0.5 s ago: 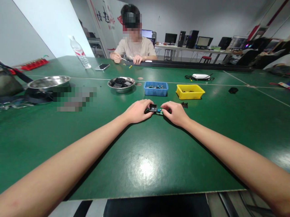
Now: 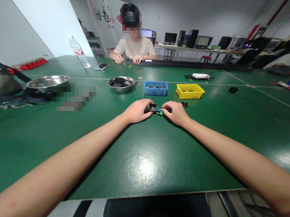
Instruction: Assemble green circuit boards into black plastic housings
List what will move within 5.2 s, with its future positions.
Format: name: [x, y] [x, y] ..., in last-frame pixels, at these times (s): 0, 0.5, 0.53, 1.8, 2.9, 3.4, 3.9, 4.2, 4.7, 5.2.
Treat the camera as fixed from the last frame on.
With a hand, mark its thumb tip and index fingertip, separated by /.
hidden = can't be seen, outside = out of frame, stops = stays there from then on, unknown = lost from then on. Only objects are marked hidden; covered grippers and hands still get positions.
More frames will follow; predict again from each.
left hand: [152, 112]/[153, 107] [151, 113]/[153, 106] [152, 113]/[154, 107] [158, 117]/[157, 111] stops

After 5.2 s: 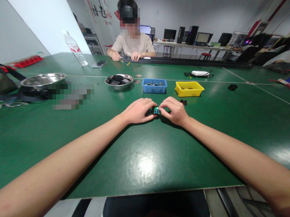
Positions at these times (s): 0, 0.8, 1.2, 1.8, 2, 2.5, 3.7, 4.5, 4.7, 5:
black plastic housing: [152, 111] [154, 110] [154, 109] [155, 109] [155, 109] [154, 108] [151, 109] [150, 107] stops
green circuit board with blue terminals: [156, 110] [159, 109] [160, 109] hidden hidden hidden [152, 107] [150, 107] [148, 105] hidden
black plastic frame cover: [183, 102] [183, 102] [183, 102] [183, 102] [183, 102] [183, 102] [183, 102] [169, 105] [166, 109] [160, 114]
left hand: [156, 115]/[156, 109] [156, 114]/[155, 108] [156, 113]/[155, 107] [158, 113]/[156, 106] [158, 113]/[156, 106] [157, 112]/[155, 105] [155, 110]/[155, 106] [153, 111]/[154, 104] [151, 108]/[152, 102] [153, 110]/[154, 103]
right hand: [160, 108]/[160, 111] [161, 107]/[162, 110] [161, 108]/[162, 111] [154, 106]/[158, 111] [154, 107]/[158, 110] [157, 110]/[156, 109] [159, 106]/[158, 108] [168, 106]/[164, 104] [162, 110]/[159, 109] [155, 118]/[154, 116]

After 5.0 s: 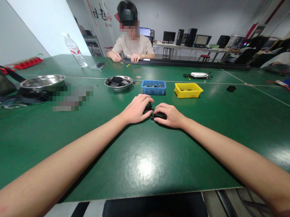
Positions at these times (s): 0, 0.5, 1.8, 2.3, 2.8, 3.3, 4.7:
black plastic housing: [148, 108] hidden [149, 113] stops
left hand: [152, 111]/[153, 104] [157, 127]/[154, 117] [156, 120]/[153, 110] [156, 120]/[153, 111] [156, 119]/[152, 112] [155, 120]/[154, 111] [157, 117]/[152, 111]
right hand: [154, 119]/[153, 117] [160, 109]/[161, 106] [160, 111]/[155, 108] [159, 110]/[153, 110] [156, 112]/[152, 113] [155, 112]/[154, 110] [158, 112]/[156, 107]

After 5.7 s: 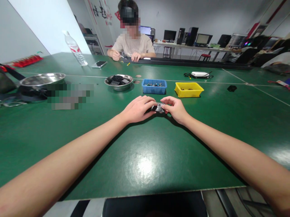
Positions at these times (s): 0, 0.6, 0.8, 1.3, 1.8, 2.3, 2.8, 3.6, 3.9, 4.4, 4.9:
green circuit board with blue terminals: hidden hidden [147, 105] [149, 106] [152, 111] [152, 110] hidden hidden hidden hidden hidden
left hand: [156, 112]/[157, 106] [155, 110]/[152, 106] [153, 109]/[149, 99] [152, 109]/[150, 104] [156, 116]/[150, 110] [155, 116]/[148, 111] [155, 117]/[149, 112] [156, 116]/[152, 111] stops
right hand: [160, 107]/[161, 102] [157, 111]/[158, 107] [158, 108]/[160, 106] [159, 106]/[161, 105] [158, 108]/[160, 106] [156, 111]/[157, 107] [156, 113]/[155, 109] [156, 111]/[155, 109] [157, 110]/[155, 110] [157, 110]/[155, 108] [157, 111]/[156, 106]

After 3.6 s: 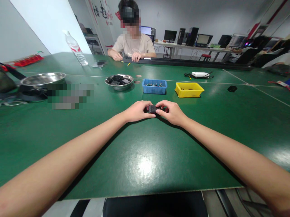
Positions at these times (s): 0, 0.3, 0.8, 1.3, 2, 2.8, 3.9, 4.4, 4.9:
black plastic housing: [151, 112] [151, 111] [154, 112] [154, 112] stops
left hand: [156, 116]/[152, 111] [156, 117]/[152, 111] [155, 108]/[152, 110] [154, 109]/[152, 110] [155, 113]/[155, 107] stops

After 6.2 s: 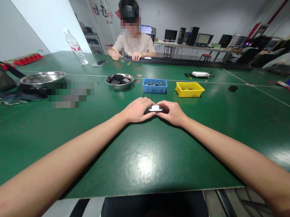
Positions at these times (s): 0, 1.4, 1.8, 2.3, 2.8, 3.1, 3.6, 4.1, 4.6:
black plastic frame cover: [155, 108] [156, 108] [156, 109] [158, 104] [166, 105] [170, 104] [166, 103] [174, 102] [170, 104]
left hand: [156, 114]/[154, 109] [155, 113]/[156, 104] [154, 115]/[154, 110] [156, 115]/[150, 112] [154, 112]/[152, 107] [153, 111]/[152, 104] [152, 111]/[153, 106] [153, 111]/[152, 106] [151, 110]/[151, 103]
right hand: [156, 114]/[154, 108] [158, 108]/[157, 103] [155, 115]/[153, 107] [157, 107]/[156, 101] [167, 98]/[166, 101] [171, 98]/[170, 99] [171, 101]/[169, 99] [179, 101]/[175, 97] [173, 103]/[167, 103]

